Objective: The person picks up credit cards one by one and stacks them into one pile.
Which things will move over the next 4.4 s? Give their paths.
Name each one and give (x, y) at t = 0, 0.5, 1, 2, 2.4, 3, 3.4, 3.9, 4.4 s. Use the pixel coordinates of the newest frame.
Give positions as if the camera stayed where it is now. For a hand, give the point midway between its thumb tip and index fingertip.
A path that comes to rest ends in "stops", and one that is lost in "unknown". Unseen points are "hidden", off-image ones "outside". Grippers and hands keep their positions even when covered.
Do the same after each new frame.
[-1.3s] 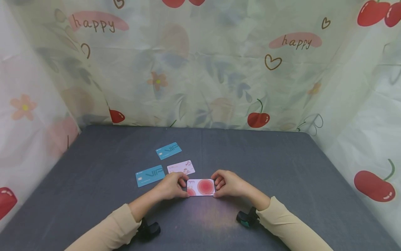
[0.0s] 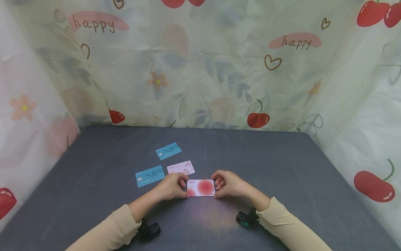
left hand: (190, 185) (190, 186) (190, 185) (186, 176) (179, 170) (171, 167) (172, 169) stops
right hand: (213, 186) (212, 185) (212, 185) (209, 175) (206, 168) (201, 161) (198, 160) (195, 163) (193, 164)

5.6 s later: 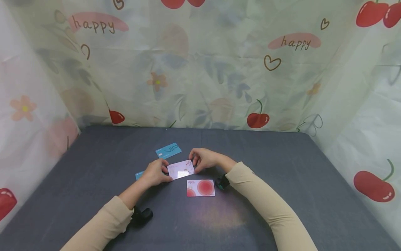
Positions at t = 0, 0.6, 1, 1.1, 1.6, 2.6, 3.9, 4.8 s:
pale pink illustrated card: (180, 169) (184, 162) (186, 159) (187, 159) (191, 157) (195, 158) (198, 163) (199, 166)
left hand: (172, 171) (174, 162) (176, 159) (177, 159) (179, 156) (184, 158) (187, 162) (188, 166)
right hand: (193, 165) (196, 158) (198, 156) (198, 156) (202, 154) (206, 157) (210, 161) (210, 165)

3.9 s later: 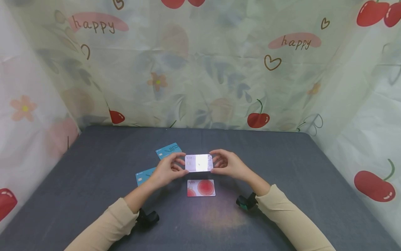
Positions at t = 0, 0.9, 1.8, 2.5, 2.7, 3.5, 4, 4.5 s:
pale pink illustrated card: (199, 163) (200, 166) (200, 171) (201, 174) (201, 175) (201, 177) (201, 180) (201, 181)
left hand: (187, 162) (188, 165) (189, 170) (189, 173) (189, 173) (190, 176) (190, 178) (190, 180)
right hand: (210, 161) (210, 165) (211, 169) (211, 173) (212, 173) (211, 176) (211, 178) (212, 180)

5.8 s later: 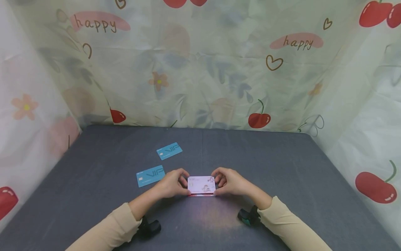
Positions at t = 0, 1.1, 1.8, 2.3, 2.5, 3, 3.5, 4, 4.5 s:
left hand: (191, 183) (192, 185) (191, 186) (191, 186) (191, 186) (192, 185) (190, 183) (186, 178) (176, 173)
right hand: (212, 183) (213, 185) (213, 186) (213, 186) (213, 186) (213, 186) (212, 184) (206, 176) (195, 172)

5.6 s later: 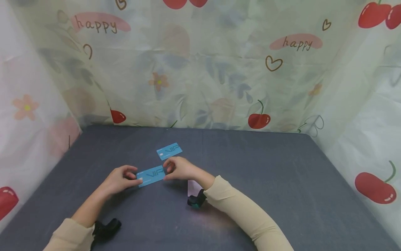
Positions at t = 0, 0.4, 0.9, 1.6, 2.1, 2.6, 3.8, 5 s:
blue VIP card: (151, 176) (150, 176) (151, 176) (151, 176) (152, 173) (157, 170) (172, 169) (184, 170)
left hand: (142, 174) (141, 176) (141, 177) (141, 178) (144, 172) (149, 170) (162, 167) (173, 168)
right hand: (166, 172) (163, 170) (163, 170) (164, 171) (165, 170) (170, 167) (185, 166) (196, 167)

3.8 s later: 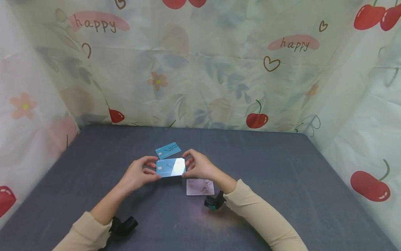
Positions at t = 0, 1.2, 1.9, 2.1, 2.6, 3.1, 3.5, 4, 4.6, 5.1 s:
blue VIP card: (171, 167) (182, 168) (187, 170) (189, 170) (193, 169) (197, 170) (199, 173) (200, 176) stops
left hand: (161, 166) (172, 167) (176, 168) (178, 168) (182, 168) (186, 168) (188, 171) (189, 175) stops
right hand: (184, 165) (194, 166) (198, 167) (200, 167) (204, 167) (208, 168) (210, 171) (211, 174) (211, 176) (211, 177)

